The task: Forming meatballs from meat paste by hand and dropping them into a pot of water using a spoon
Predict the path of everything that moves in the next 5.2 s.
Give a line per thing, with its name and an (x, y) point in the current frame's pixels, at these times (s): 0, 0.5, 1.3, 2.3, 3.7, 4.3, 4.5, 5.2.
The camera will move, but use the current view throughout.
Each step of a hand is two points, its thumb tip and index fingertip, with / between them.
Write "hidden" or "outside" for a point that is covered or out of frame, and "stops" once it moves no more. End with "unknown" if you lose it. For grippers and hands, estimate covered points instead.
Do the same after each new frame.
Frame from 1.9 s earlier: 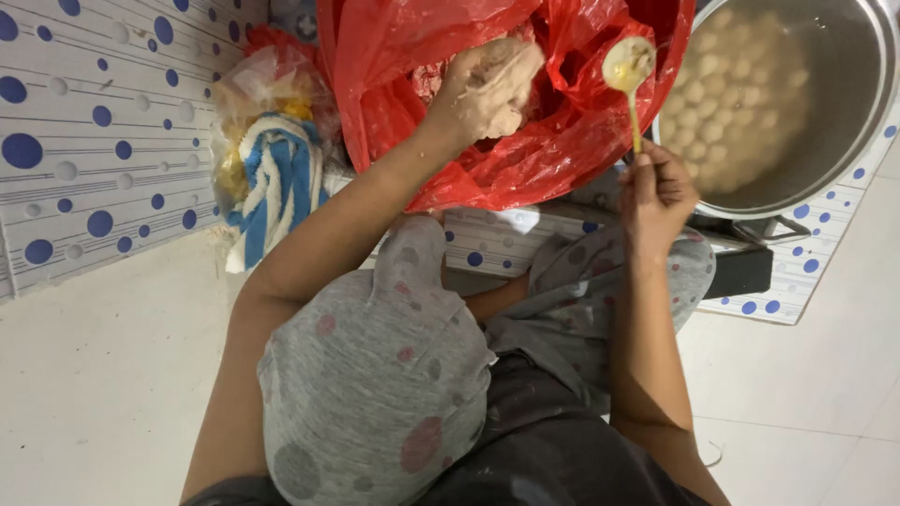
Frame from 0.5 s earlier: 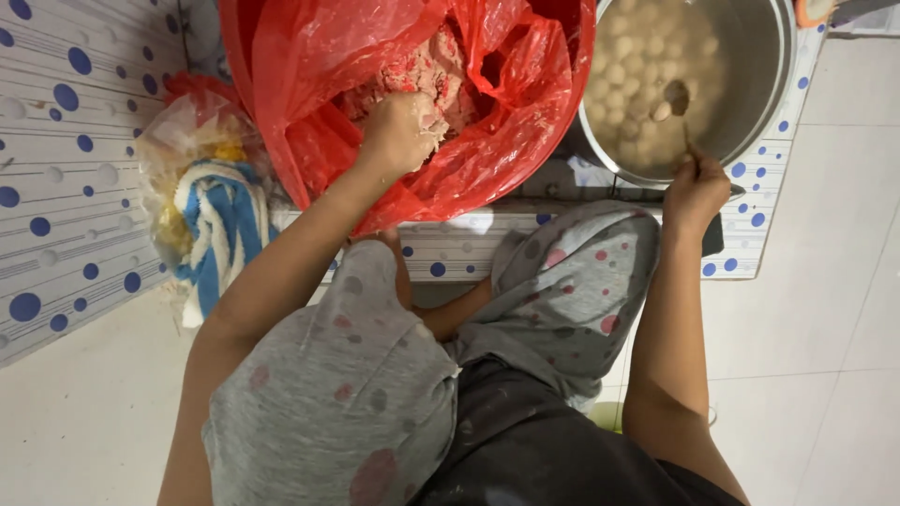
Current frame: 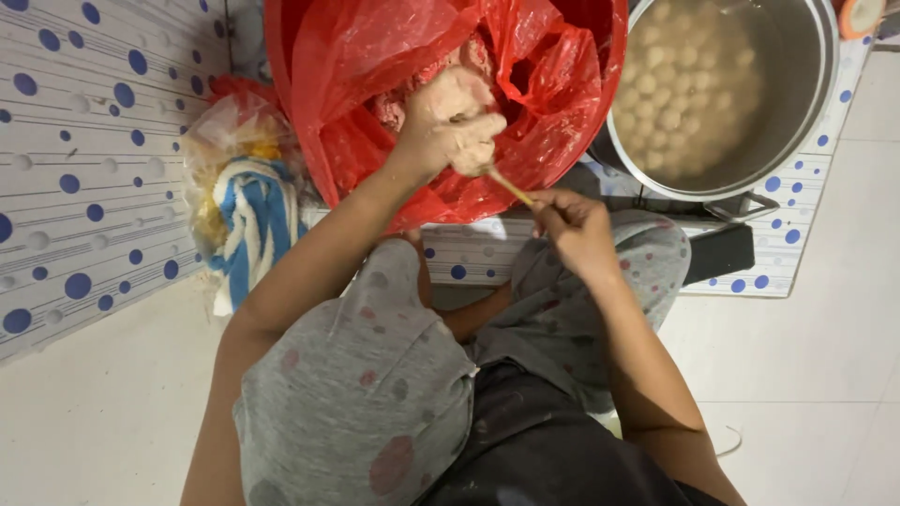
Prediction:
gold metal spoon: (499, 179) (506, 170) (566, 115) (574, 113) (491, 142) (744, 121) (688, 100) (499, 173)
handful of meat paste: (464, 112) (435, 104) (443, 115) (455, 106) (453, 125) (454, 124) (457, 117) (438, 103)
pale meatball: hidden hidden (431, 105) hidden (470, 124) hidden hidden hidden
left hand: (496, 117)/(484, 105) (452, 95)/(449, 86) (479, 117)/(450, 125) (495, 112)/(488, 87) (462, 138)/(470, 122) (473, 123)/(442, 131) (477, 118)/(449, 114) (448, 78)/(454, 75)
right hand: (535, 204)/(524, 197) (550, 202)/(536, 193) (585, 160)/(578, 148) (592, 157)/(585, 149) (529, 184)/(518, 178) (743, 169)/(741, 149) (698, 159)/(691, 156) (546, 201)/(532, 190)

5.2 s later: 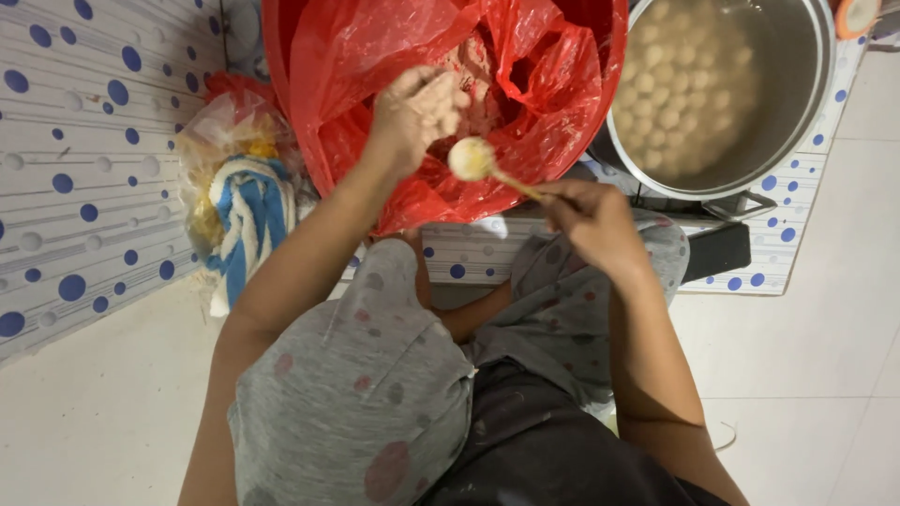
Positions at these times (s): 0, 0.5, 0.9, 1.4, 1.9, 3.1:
gold metal spoon: (498, 174) (634, 116) (624, 105) (621, 106) (619, 104) (479, 114)
handful of meat paste: (436, 104) (441, 115) (446, 127) (453, 113) (443, 115) (451, 116)
left hand: (446, 79)/(453, 76) (463, 112)/(459, 105) (483, 134)/(462, 127) (487, 122)/(479, 98) (474, 96)/(461, 122) (484, 123)/(457, 102)
right hand: (546, 202)/(531, 191) (639, 168)/(636, 156) (632, 156)/(629, 145) (630, 153)/(625, 148) (630, 152)/(624, 144) (529, 180)/(515, 157)

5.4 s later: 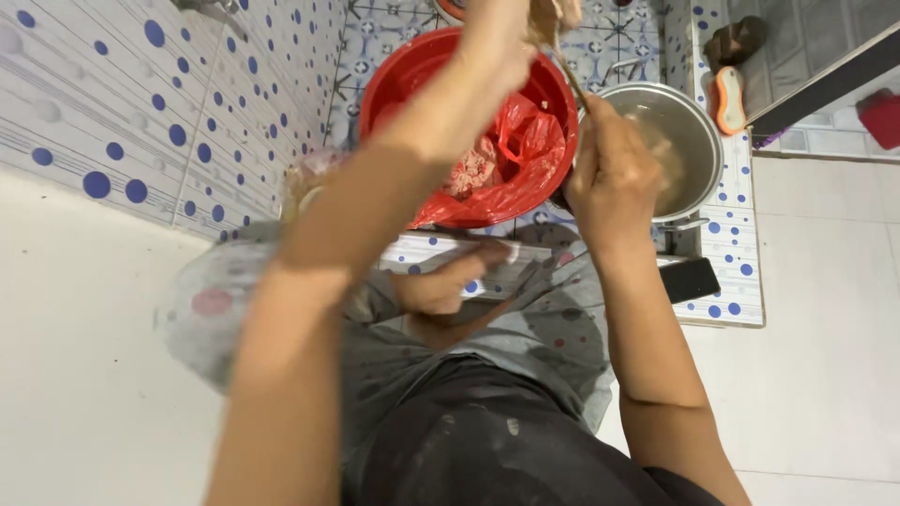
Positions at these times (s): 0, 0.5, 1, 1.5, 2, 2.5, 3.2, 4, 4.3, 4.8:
gold metal spoon: (560, 59) (652, 221) (637, 219) (638, 212) (635, 217) (636, 214) (644, 220) (641, 211) (639, 214) (640, 221)
handful of meat paste: hidden hidden hidden hidden hidden (475, 171) (482, 167) (491, 163) (478, 170) (473, 190)
right hand: (594, 122)/(586, 103) (658, 267)/(657, 258) (639, 256)/(639, 248) (641, 250)/(641, 241) (638, 254)/(639, 245) (639, 250)/(639, 241) (643, 255)/(644, 246) (642, 248)/(642, 240) (641, 252)/(640, 243) (642, 258)/(643, 248)

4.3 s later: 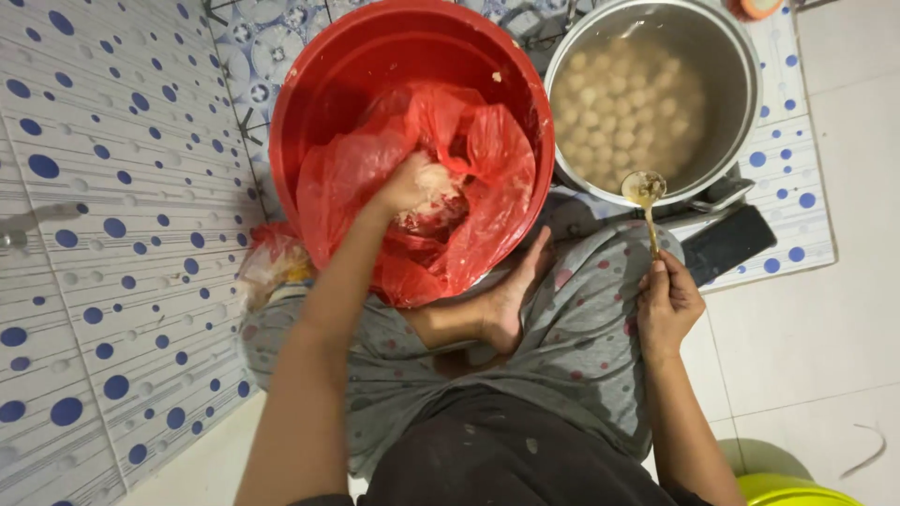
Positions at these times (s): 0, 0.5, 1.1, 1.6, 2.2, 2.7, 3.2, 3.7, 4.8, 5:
gold metal spoon: (648, 211) (651, 218) (652, 219) (654, 217) (649, 218) (647, 217) (648, 213) (650, 212) (532, 171) (499, 168)
handful of meat paste: (435, 184) (440, 185) (452, 181) (418, 174) (387, 208) (374, 217) (406, 217) (415, 206) (404, 191) (401, 192)
left hand: (430, 194)/(437, 164) (457, 195)/(431, 167) (456, 201)/(455, 180) (425, 190)/(426, 169) (396, 196)/(399, 194) (367, 189)/(377, 191) (411, 204)/(402, 193) (440, 198)/(430, 188) (428, 178)/(424, 171) (428, 188)/(413, 183)
right hand: (662, 263)/(658, 250) (664, 268)/(663, 256) (666, 270)/(664, 257) (666, 268)/(663, 255) (664, 268)/(661, 257) (661, 263)/(659, 253) (659, 263)/(657, 251) (661, 263)/(659, 252) (566, 224)/(560, 209) (539, 219)/(533, 204)

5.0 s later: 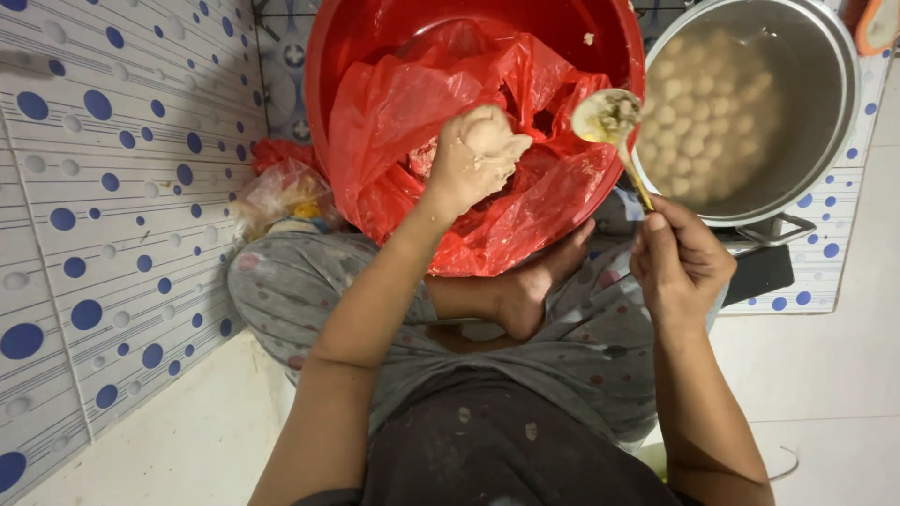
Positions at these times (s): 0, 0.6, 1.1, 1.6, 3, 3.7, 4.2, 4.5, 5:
gold metal spoon: (623, 146) (563, 124) (531, 142) hidden (704, 149) stops
handful of meat paste: (488, 143) (495, 142) (498, 137) (473, 149) (478, 173) (474, 172) (487, 164) stops
pale meatball: (484, 135) (494, 132) (502, 129) hidden hidden hidden hidden hidden hidden
left hand: (521, 147)/(507, 137) (531, 143)/(528, 113) (518, 146)/(511, 141) (511, 194)/(501, 143) (501, 160)/(489, 147) (493, 160)/(485, 156) (510, 147)/(507, 132) (518, 173)/(500, 153) (515, 153)/(512, 143)
right hand: (655, 216)/(651, 198) (609, 189)/(596, 170) (562, 194)/(549, 178) (705, 182)/(695, 192) (708, 201)/(707, 192) (710, 197)/(708, 186) stops

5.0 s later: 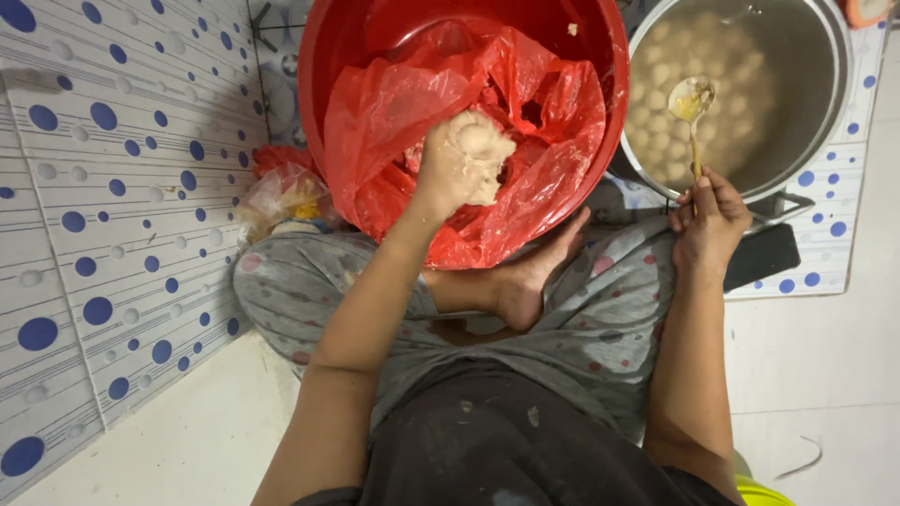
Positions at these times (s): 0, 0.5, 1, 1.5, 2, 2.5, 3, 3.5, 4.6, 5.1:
gold metal spoon: (693, 125) (595, 107) (543, 107) (527, 127) (521, 166) (779, 103) (752, 126) (692, 139) (690, 132) (690, 131)
handful of meat paste: (477, 155) (478, 142) (473, 143) (483, 151) (477, 152) (483, 141) (465, 159) (465, 172) (489, 160) (488, 158)
pale meatball: hidden hidden (470, 127) (479, 139) (501, 147) (767, 88) hidden hidden hidden hidden
left hand: (498, 143)/(493, 132) (488, 116)/(501, 111) (505, 152)/(478, 150) (509, 144)/(497, 139) (504, 156)/(501, 140) (488, 164)/(501, 133) (476, 141)/(477, 155) (491, 162)/(474, 161) (506, 146)/(519, 136) (514, 156)/(508, 147)
right hand: (703, 175)/(700, 169) (637, 180)/(633, 157) (595, 170)/(577, 151) (578, 187)/(562, 168) (565, 204)/(555, 198) (784, 150)/(778, 140) (750, 186)/(745, 181) (698, 191)/(696, 181) (696, 186)/(693, 174) (697, 186)/(694, 172)

